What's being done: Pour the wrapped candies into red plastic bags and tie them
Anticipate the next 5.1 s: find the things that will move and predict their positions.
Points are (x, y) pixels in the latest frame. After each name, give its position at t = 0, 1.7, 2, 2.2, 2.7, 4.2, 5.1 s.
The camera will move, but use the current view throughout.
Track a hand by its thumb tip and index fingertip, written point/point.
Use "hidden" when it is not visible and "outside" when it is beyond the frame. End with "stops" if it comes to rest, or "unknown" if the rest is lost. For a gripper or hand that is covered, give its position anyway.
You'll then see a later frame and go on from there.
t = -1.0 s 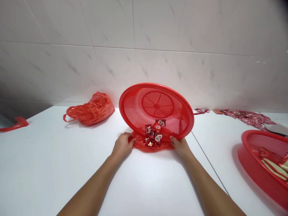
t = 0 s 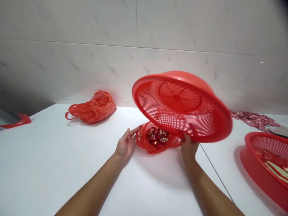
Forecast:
red plastic bag: (156, 139) (161, 135) (162, 132) (161, 135) (160, 146) (143, 146) (142, 132)
left hand: (129, 127)/(141, 128) (139, 122)/(137, 126) (147, 102)/(147, 102) (142, 98)/(142, 97) (151, 114)/(156, 113) (150, 112)/(155, 113) (127, 118)/(126, 121)

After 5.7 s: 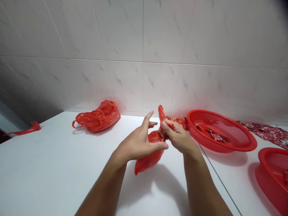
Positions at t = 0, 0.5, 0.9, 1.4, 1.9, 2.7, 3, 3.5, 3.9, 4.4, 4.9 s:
red plastic bag: (150, 155) (155, 169) (156, 175) hidden hidden hidden hidden hidden hidden hidden hidden
red plastic bag: hidden hidden hidden hidden hidden (96, 103) (137, 120) (169, 144) (169, 148) (164, 145) (149, 143)
red plastic bag: hidden hidden hidden hidden hidden hidden (107, 152) (116, 155) (103, 146) (85, 147) (85, 147)
left hand: (166, 145)/(155, 114) (165, 154)/(163, 152) (165, 155)/(166, 154) unknown
right hand: (161, 122)/(163, 135) (155, 129)/(166, 144) (159, 135)/(168, 150) (166, 151)/(164, 145) (164, 148)/(161, 144) (180, 149)/(174, 140) (177, 145)/(172, 138) (186, 136)/(180, 132) (182, 134)/(178, 132) (157, 156)/(157, 149) (167, 156)/(166, 152)

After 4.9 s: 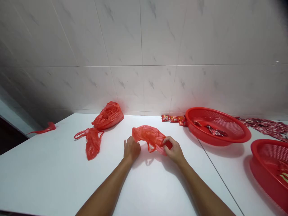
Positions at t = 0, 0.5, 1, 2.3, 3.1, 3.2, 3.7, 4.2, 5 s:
red plastic bag: (149, 137) (153, 144) (153, 146) (149, 140) (145, 151) (149, 151) (163, 160) (158, 153) (157, 155)
left hand: (137, 143)/(136, 135) (146, 142)/(144, 137) (149, 144)/(148, 146) (147, 153)/(150, 149) (150, 166)/(144, 166) (152, 169)/(150, 170) (151, 178)/(159, 158) (148, 149)/(145, 154) (152, 159)/(151, 144)
right hand: (165, 147)/(164, 144) (167, 145)/(162, 137) (159, 152)/(158, 137) (167, 148)/(160, 150) (158, 170)/(152, 171) (154, 172)/(149, 173) (168, 156)/(172, 148) (169, 154)/(169, 157) (161, 173)/(159, 144)

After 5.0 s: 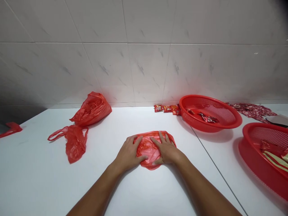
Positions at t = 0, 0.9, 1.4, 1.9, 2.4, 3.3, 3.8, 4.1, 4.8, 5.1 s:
round red plastic colander: (210, 113) (210, 113) (210, 113) (209, 112) (194, 110) (162, 108) (155, 108) (160, 106) (158, 106) (157, 107)
red plastic bag: (150, 149) (148, 147) (149, 150) (143, 141) (144, 144) (147, 149) (151, 153) (152, 150) (149, 153) (149, 150)
bunch of wrapped candies: (207, 118) (207, 118) (207, 118) (207, 116) (191, 117) (160, 118) (156, 123) (158, 122) stops
left hand: (145, 155)/(144, 139) (152, 157)/(146, 139) (150, 164)/(149, 142) (145, 150)/(139, 135) (146, 155)/(141, 137) (148, 160)/(144, 139) (148, 155)/(147, 142) (136, 137)/(134, 133) (132, 133)/(131, 135) (131, 135)/(128, 132)
right hand: (155, 168)/(152, 137) (156, 142)/(156, 134) (152, 153)/(155, 134) (215, 124)/(205, 128) unknown

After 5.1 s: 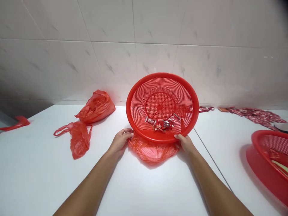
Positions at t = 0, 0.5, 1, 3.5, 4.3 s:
round red plastic colander: (162, 108) (163, 107) (161, 108) (227, 116) (227, 116)
red plastic bag: (152, 150) (153, 149) (153, 149) (152, 140) (154, 134)
bunch of wrapped candies: (162, 123) (164, 123) (162, 126) (153, 140) (155, 136)
left hand: (134, 134)/(131, 131) (131, 138)/(136, 138) (133, 137)/(137, 134) (134, 131)/(129, 128) (142, 106)/(141, 109)

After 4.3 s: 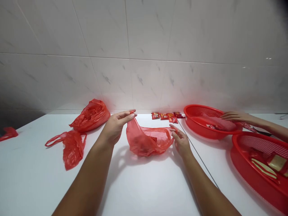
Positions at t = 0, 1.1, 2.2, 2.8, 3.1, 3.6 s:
red plastic bag: (148, 140) (150, 145) (153, 144) (150, 145) (147, 143) (147, 142)
left hand: (136, 115)/(135, 117) (142, 116)/(145, 113) (153, 134)/(154, 114) (147, 121)/(155, 123) (142, 122)/(147, 123) (136, 127)/(134, 129)
right hand: (172, 132)/(170, 131) (148, 121)/(149, 113) (151, 128)/(151, 130) (149, 121)/(143, 119) (147, 119)/(145, 120) (156, 127)/(162, 136)

